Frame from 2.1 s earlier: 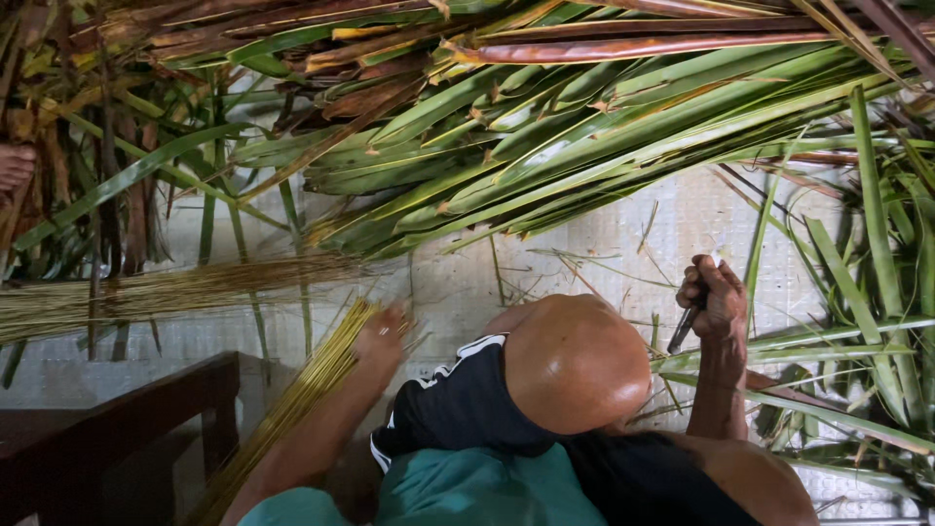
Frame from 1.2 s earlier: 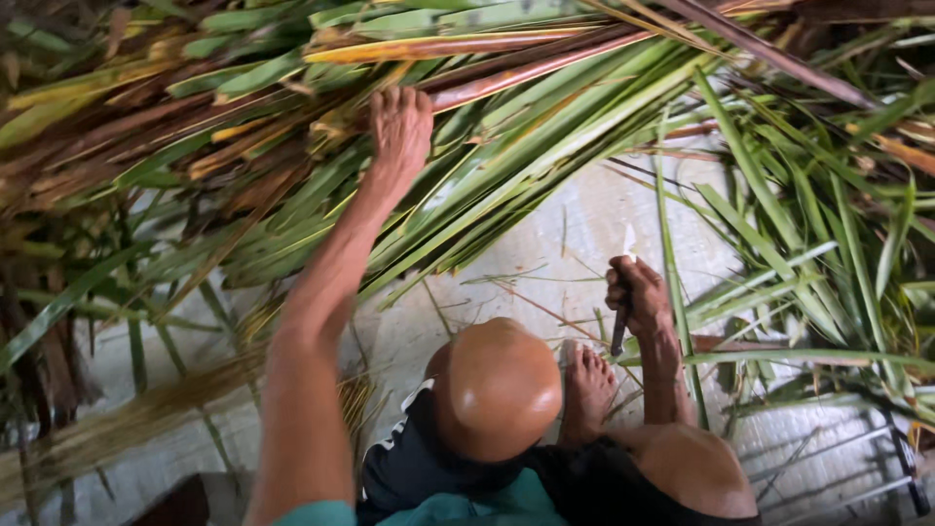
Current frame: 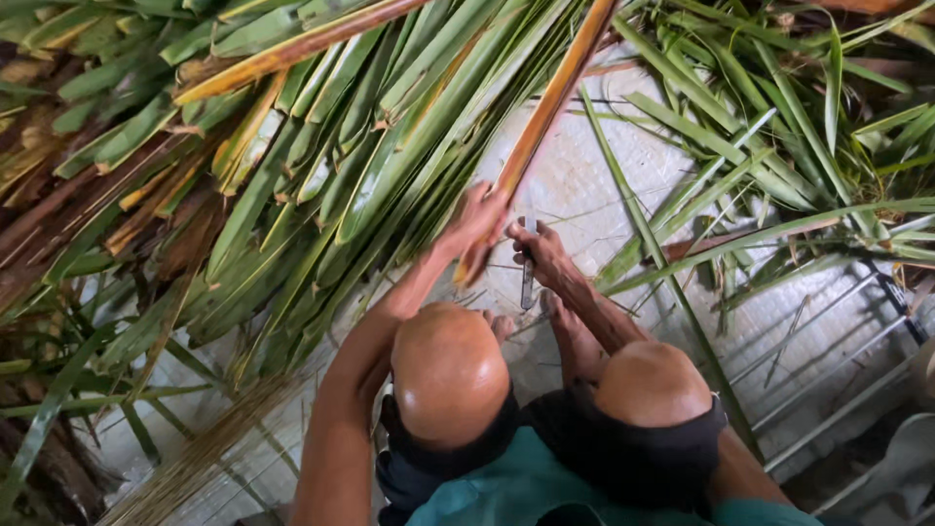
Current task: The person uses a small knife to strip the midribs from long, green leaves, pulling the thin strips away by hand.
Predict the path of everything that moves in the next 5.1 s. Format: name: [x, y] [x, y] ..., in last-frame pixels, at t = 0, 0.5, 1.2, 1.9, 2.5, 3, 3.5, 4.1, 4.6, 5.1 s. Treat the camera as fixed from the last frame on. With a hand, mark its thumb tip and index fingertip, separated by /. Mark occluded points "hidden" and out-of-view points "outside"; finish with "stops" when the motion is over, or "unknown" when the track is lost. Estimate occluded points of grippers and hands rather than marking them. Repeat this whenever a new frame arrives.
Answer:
small knife: [527, 263] [554, 224] [552, 231] [543, 266] [535, 259] [531, 260] [529, 260] [535, 252] [556, 190] [880, 141]
orange-brown palm leaf: [544, 117] [548, 125] [531, 139] [519, 124] [534, 124] [538, 126] [549, 125] [561, 134] [587, 127] hidden
dark reddish-brown palm leaf: [555, 114] [575, 120] [587, 139] stops
thin yellow leaf midrib: hidden hidden hidden hidden hidden hidden hidden hidden [485, 238] [424, 262]
left hand: [515, 200]/[506, 217] [543, 172]/[532, 184] [517, 201]/[513, 207] [506, 222]/[482, 181] [485, 227]/[481, 227] [481, 236]/[478, 238] [484, 257]/[478, 253] [466, 273]/[463, 243] [410, 342]/[415, 323] [381, 350]/[385, 346]
right hand: [505, 226]/[512, 226] [533, 202]/[535, 214] [542, 202]/[534, 204] [518, 231]/[513, 230] [516, 238]/[512, 234] [511, 242]/[506, 240] [503, 237]/[499, 242] [517, 209]/[514, 215] [568, 160]/[558, 169] outside/[932, 73]

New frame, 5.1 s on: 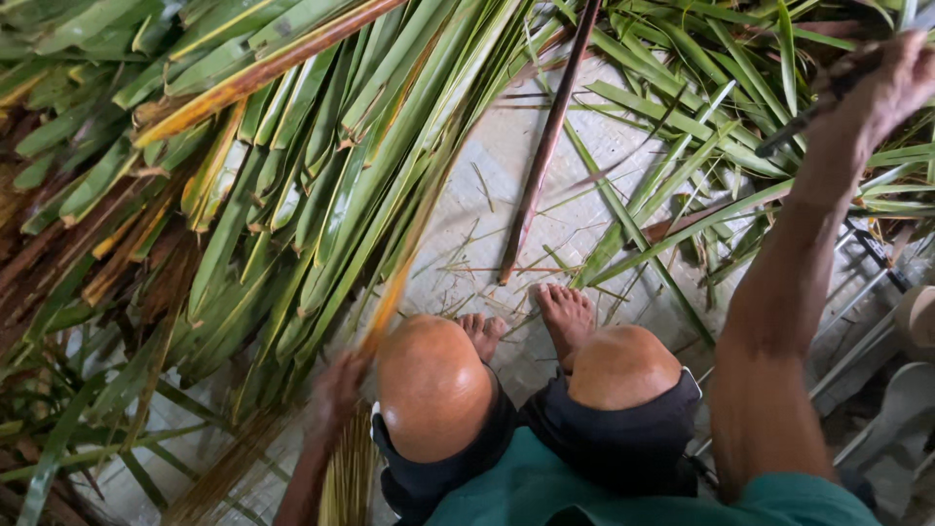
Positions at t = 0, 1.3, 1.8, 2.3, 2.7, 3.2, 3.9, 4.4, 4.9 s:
small knife: [825, 99] hidden [502, 209] [564, 179] [534, 205] [517, 222] [625, 162] [510, 241] [532, 252]
thin yellow leaf midrib: [402, 270] [327, 157] [421, 118] [489, 183] [504, 101] [518, 116] [530, 159] [520, 125] [530, 144]
left hand: [369, 365]/[372, 360] [252, 91]/[250, 96] [405, 69]/[405, 69] [454, 188]/[454, 193] [477, 185]/[485, 175] [481, 200]/[487, 200] [456, 266]/[462, 269] [478, 217]/[482, 220] [479, 232]/[484, 233]

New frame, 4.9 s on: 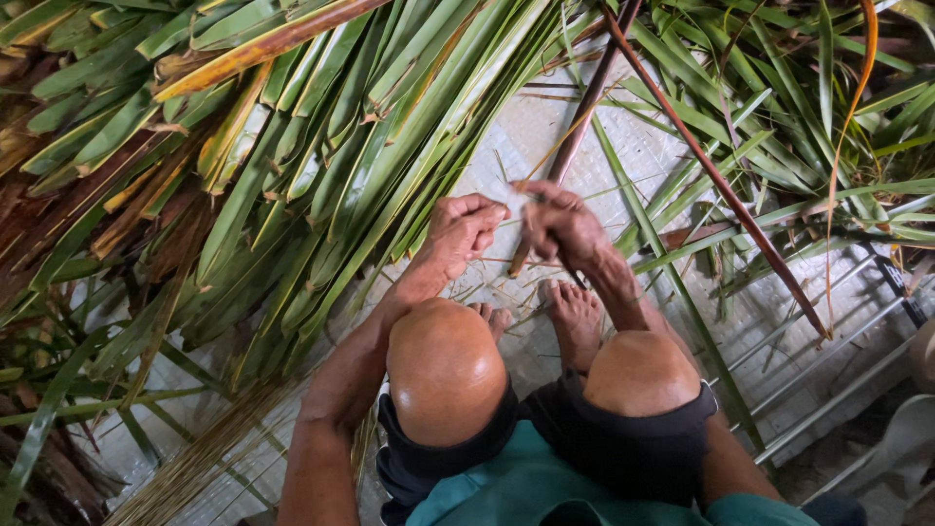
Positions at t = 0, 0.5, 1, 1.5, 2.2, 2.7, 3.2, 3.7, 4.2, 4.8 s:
small knife: [555, 245] [687, 152] [534, 238] [638, 188] [549, 215] [546, 213] [552, 214] [648, 149] [549, 217] [601, 176]
thin yellow leaf midrib: [567, 134] [551, 195] [558, 118] [541, 191] [474, 56] [551, 66] [600, 82] [650, 91] [612, 79] [615, 107]
left hand: [504, 220]/[509, 221] [459, 252]/[463, 258] [498, 219]/[501, 222] [456, 236]/[446, 249] [527, 162]/[530, 158] [511, 187]/[517, 187] [503, 202]/[509, 208] [481, 231]/[479, 233] [513, 201]/[511, 206] [468, 247]/[468, 252]
right hand: [533, 217]/[524, 190] [680, 135]/[684, 114] [518, 222]/[508, 193] [618, 155]/[639, 133] [524, 196]/[530, 200] [535, 198]/[523, 165] [544, 199]/[537, 163] [654, 131]/[649, 106] [537, 206]/[530, 173] [604, 155]/[607, 125]

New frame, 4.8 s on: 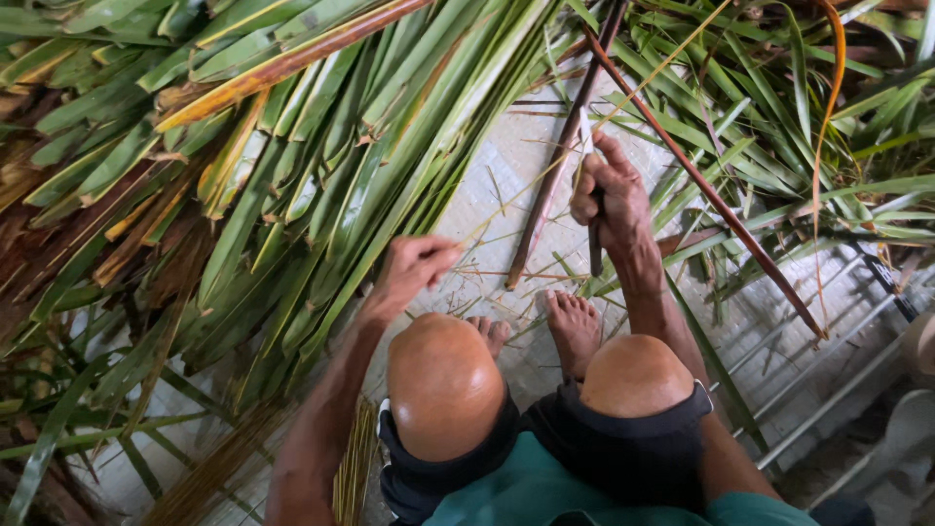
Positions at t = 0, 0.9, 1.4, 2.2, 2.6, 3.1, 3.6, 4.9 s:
small knife: [590, 190] [645, 171] [541, 241] [635, 179] [786, 154] [533, 249] [573, 208] [718, 158]
thin yellow leaf midrib: [599, 124] [613, 145] [596, 94] [578, 168] [585, 202] [582, 105] [550, 175] [542, 206]
left hand: [463, 262]/[463, 268] [436, 278]/[438, 285] [506, 214]/[507, 215] [416, 298]/[420, 302] [361, 313]/[361, 320] [491, 236]/[489, 234] [434, 286]/[435, 292] [333, 315]/[337, 317]
right hand: [591, 169]/[593, 141] [649, 142]/[651, 116] [526, 227]/[517, 198] [632, 143]/[634, 114] [811, 116]/[812, 91] [518, 240]/[505, 211] [569, 190]/[564, 159] [739, 118]/[751, 112]

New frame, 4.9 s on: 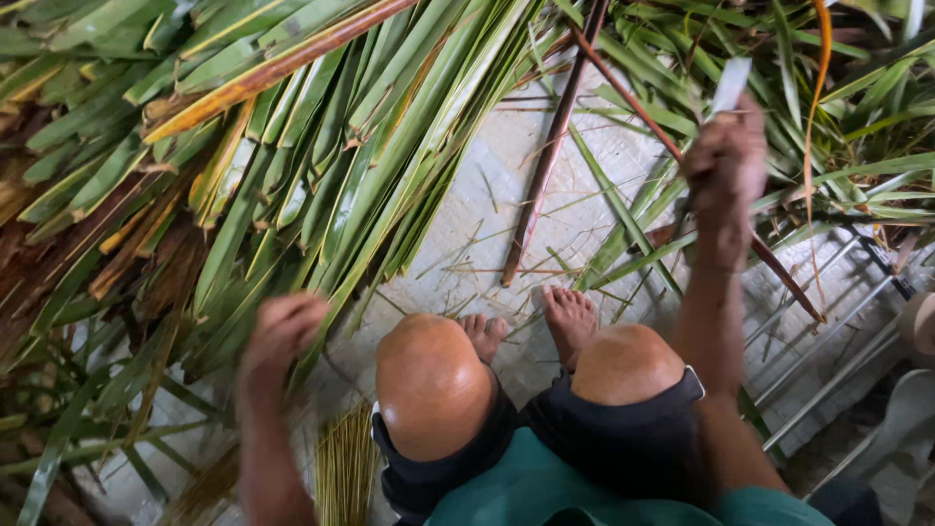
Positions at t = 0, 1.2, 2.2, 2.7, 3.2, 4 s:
small knife: [709, 146] [513, 226] [561, 198] [547, 220] [573, 185] [602, 191]
thin yellow leaf midrib: [533, 202] [502, 158] [509, 192] [498, 202] [486, 207] [273, 171]
left hand: [330, 319]/[334, 321] [453, 237]/[459, 232] [424, 270]/[421, 267] [442, 274]/[443, 270] [401, 307]/[402, 302] [292, 233]/[300, 235]
right hand: [728, 105]/[739, 99] [504, 214]/[491, 185] [558, 183]/[557, 141] [532, 200]/[523, 176] [562, 164]/[556, 138] [596, 153]/[587, 123]

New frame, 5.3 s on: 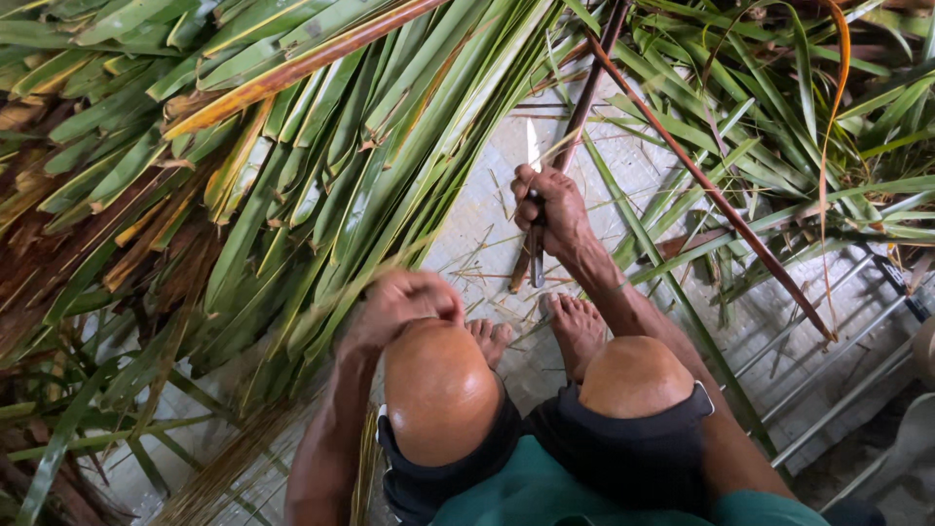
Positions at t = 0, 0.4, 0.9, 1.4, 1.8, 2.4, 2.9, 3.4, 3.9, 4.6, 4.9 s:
small knife: [535, 205] [528, 218] [513, 239] [573, 195] [552, 222] [540, 223] [584, 250] [582, 220] [597, 195] [579, 238] [539, 255]
dark reddish-brown palm leaf: [571, 136] [571, 136] [571, 136] [571, 136] [571, 136] [554, 155] [557, 164] [572, 161] [582, 161] [515, 142] [516, 142]
thin yellow leaf midrib: [548, 156] [539, 163] [498, 163] [508, 216] [501, 217] [422, 252] [289, 357] [347, 459] hidden hidden hidden
left hand: [459, 307]/[465, 309] [485, 231]/[481, 210] [484, 216]/[493, 224] [442, 289]/[452, 304] [475, 256]/[485, 249] [454, 249]/[461, 256] [360, 271]/[357, 279] [370, 390]/[367, 385] [450, 293]/[443, 298] [495, 222]/[496, 239] [490, 237]/[482, 228]
right hand: [523, 176]/[522, 178] [509, 193]/[510, 200] [503, 216]/[491, 197] [566, 168]/[559, 143] [538, 191]/[532, 178] [516, 226]/[539, 220] [564, 229]/[565, 235] [571, 210]/[567, 210] [578, 188]/[578, 186] [559, 210]/[557, 210] [518, 234]/[513, 245]

